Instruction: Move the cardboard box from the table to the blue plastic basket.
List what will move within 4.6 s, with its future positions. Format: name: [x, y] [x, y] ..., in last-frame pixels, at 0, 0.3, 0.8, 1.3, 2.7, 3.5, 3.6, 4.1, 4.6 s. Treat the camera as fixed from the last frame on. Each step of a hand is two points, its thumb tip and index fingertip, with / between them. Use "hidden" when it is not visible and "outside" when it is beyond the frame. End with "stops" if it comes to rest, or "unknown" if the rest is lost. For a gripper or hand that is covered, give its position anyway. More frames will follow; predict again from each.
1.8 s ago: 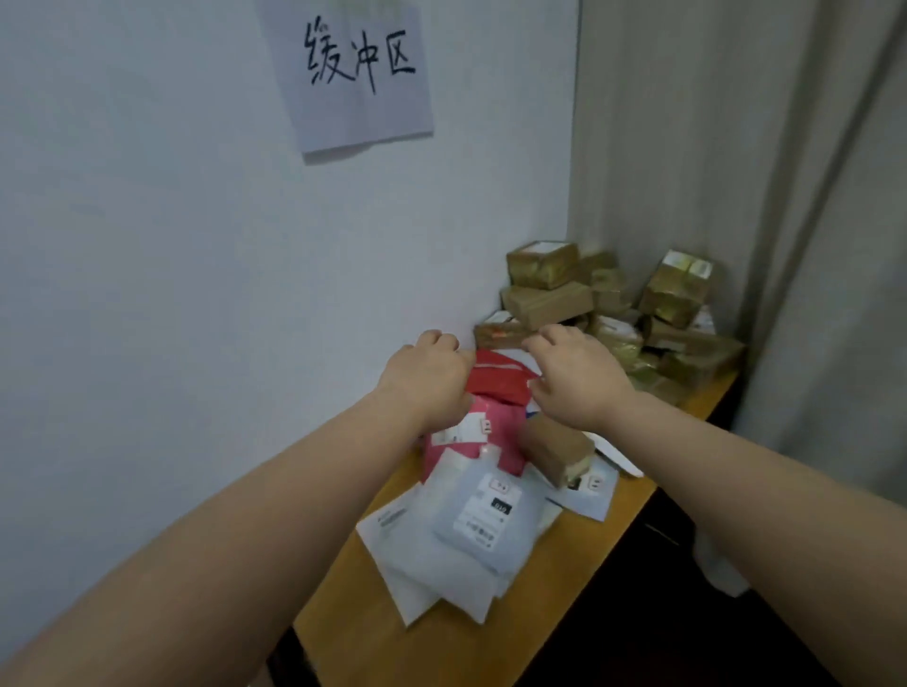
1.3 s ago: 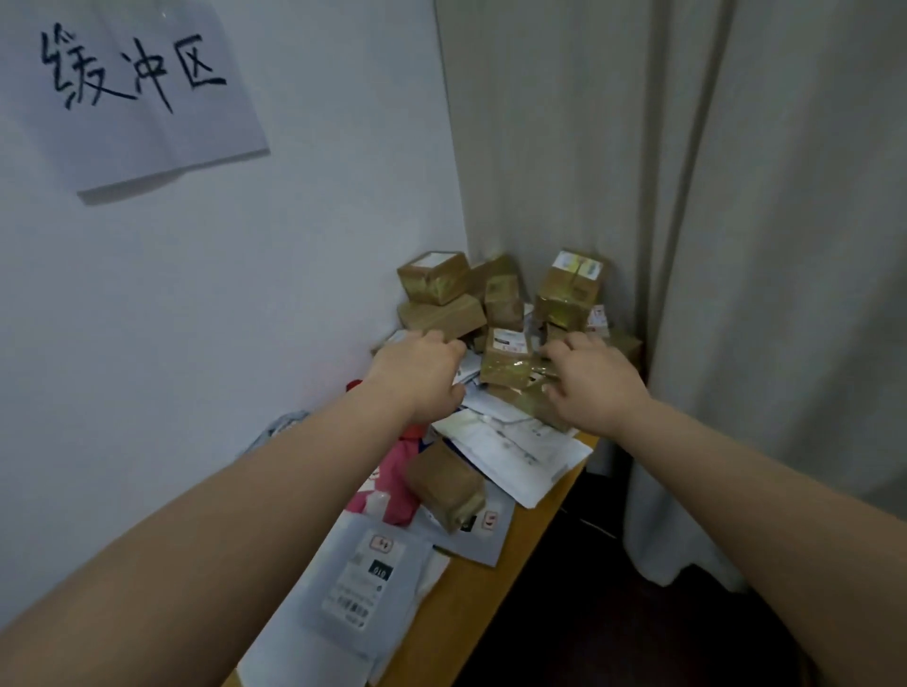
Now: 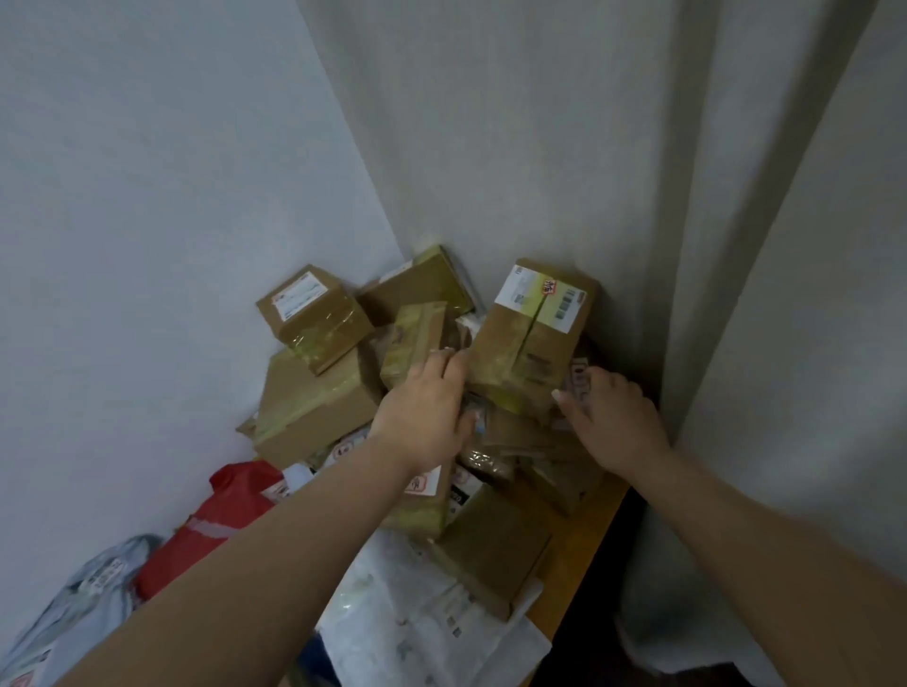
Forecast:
tall cardboard box with white and yellow label: [530, 337] [530, 337] [537, 309] [339, 426] outside hidden hidden outside outside
left hand: [477, 405]/[466, 343] [493, 345]/[474, 310] [502, 333]/[477, 315] [192, 410]/[184, 374] unknown
right hand: [556, 387]/[584, 374] [559, 362]/[572, 365] [552, 345]/[555, 321] [398, 456]/[396, 402] outside unknown

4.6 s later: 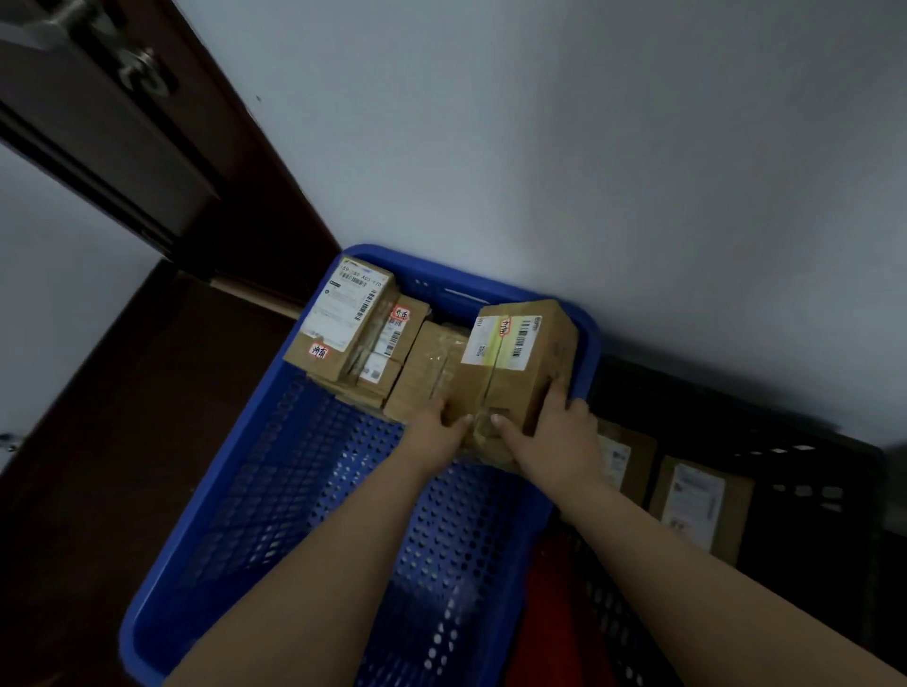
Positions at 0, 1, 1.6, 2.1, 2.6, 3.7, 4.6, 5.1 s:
tall cardboard box with white and yellow label: [507, 375] [518, 384] [512, 392] stops
left hand: [470, 412]/[447, 388] [457, 441]/[460, 392] [446, 449]/[440, 419] [428, 610]/[443, 537] unknown
right hand: [492, 410]/[559, 372] [494, 460]/[493, 379] [485, 469]/[507, 401] [545, 639]/[576, 553] unknown

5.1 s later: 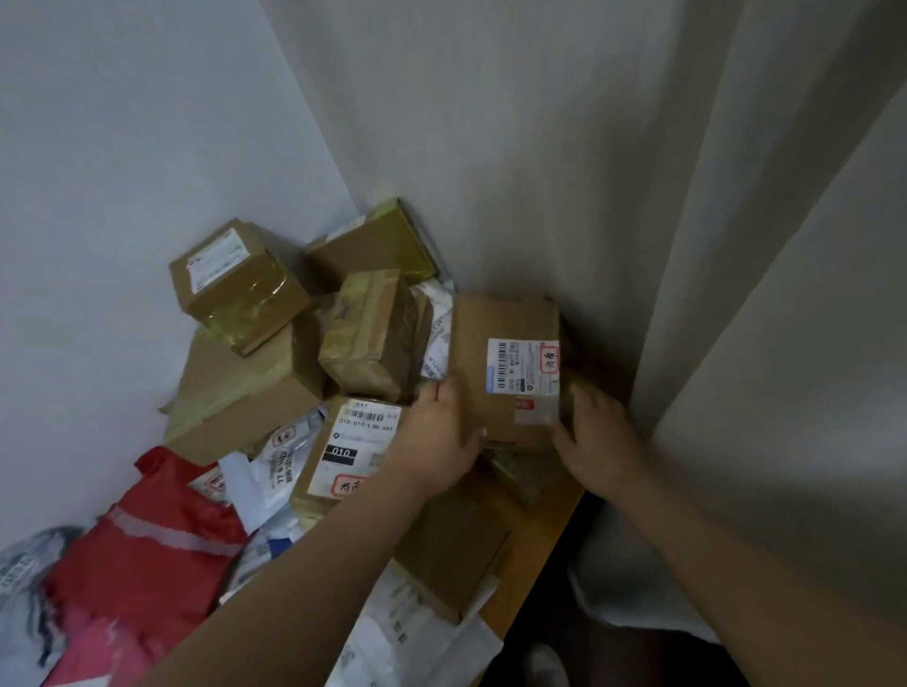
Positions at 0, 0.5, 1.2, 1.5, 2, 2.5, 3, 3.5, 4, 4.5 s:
flat cardboard box with white and blue label: [506, 371] [509, 367] [319, 492] outside outside outside hidden hidden hidden outside
left hand: [481, 425]/[455, 371] [494, 392]/[455, 369] [288, 577]/[228, 521] outside unknown
right hand: [547, 412]/[564, 385] [529, 394]/[546, 376] [378, 513]/[400, 453] outside outside outside outside unknown

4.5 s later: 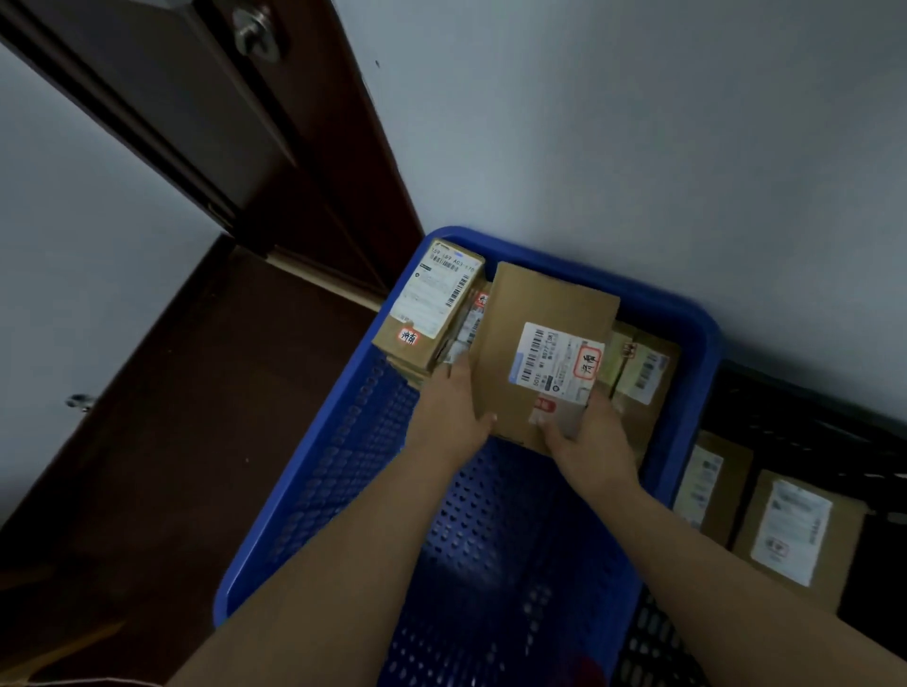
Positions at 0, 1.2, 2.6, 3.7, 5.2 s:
flat cardboard box with white and blue label: [541, 357] [514, 348] stops
left hand: [495, 409]/[464, 348] [492, 435]/[499, 379] unknown
right hand: [539, 413]/[567, 384] [592, 453]/[616, 400] unknown

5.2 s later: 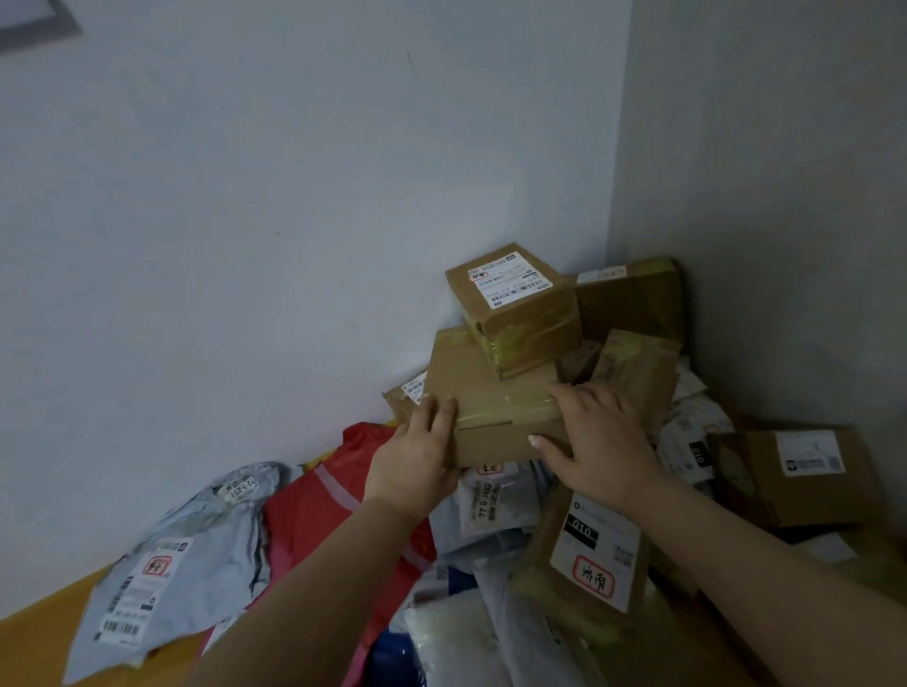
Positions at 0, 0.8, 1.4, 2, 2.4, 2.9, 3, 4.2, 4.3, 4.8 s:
wide taped cardboard box with 010 label: [496, 397] [313, 529] [234, 674] outside outside outside outside outside outside outside
left hand: [458, 460]/[449, 390] [181, 646]/[198, 540] outside outside outside outside outside unknown
right hand: [530, 430]/[546, 381] [378, 504]/[398, 512] [302, 608]/[352, 556] outside/[524, 665] outside outside outside outside outside outside

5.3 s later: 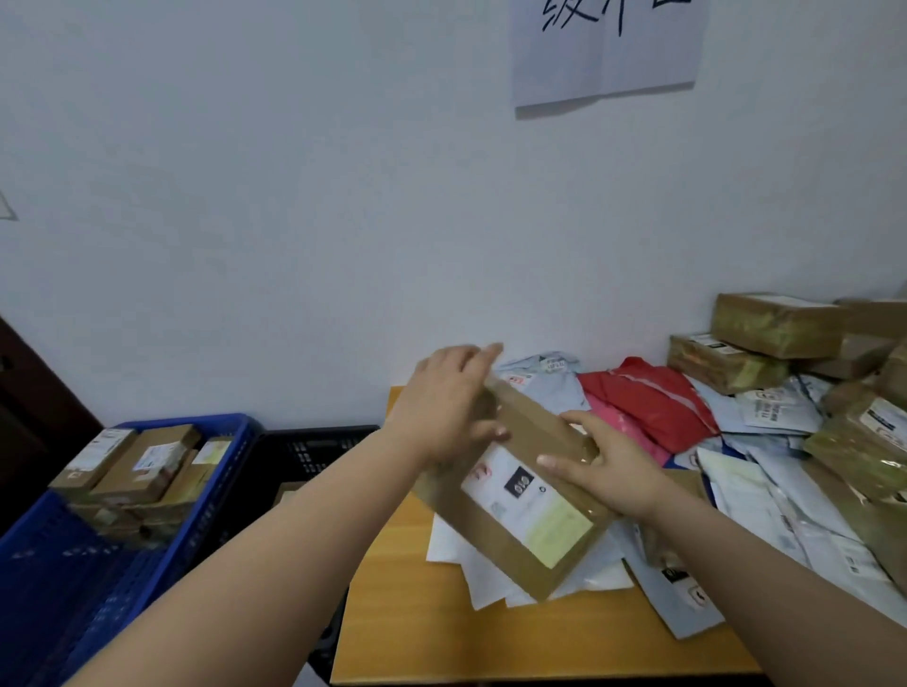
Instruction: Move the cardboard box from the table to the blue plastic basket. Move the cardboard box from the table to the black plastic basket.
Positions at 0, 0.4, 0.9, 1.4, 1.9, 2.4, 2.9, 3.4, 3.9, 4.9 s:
wide taped cardboard box with 010 label: [517, 489] [542, 385] [552, 396] [458, 519] [332, 441] [276, 439] [244, 423] [162, 443] [122, 497] [235, 520]
left hand: [510, 425]/[499, 339] [504, 389]/[463, 372] [503, 396]/[476, 381] [457, 496]/[474, 439] [297, 446]/[268, 405] [238, 454]/[220, 436] [212, 437]/[194, 424] [124, 457]/[125, 446] [77, 497]/[89, 493] [200, 508]/[211, 502]
right hand: [536, 459]/[550, 415] [607, 386]/[599, 388] [602, 408]/[599, 400] [490, 499]/[497, 420] [380, 439]/[400, 434] [306, 450]/[338, 438] [272, 422]/[294, 423] [186, 442]/[217, 444] [147, 486]/[181, 499] [257, 517]/[286, 536]

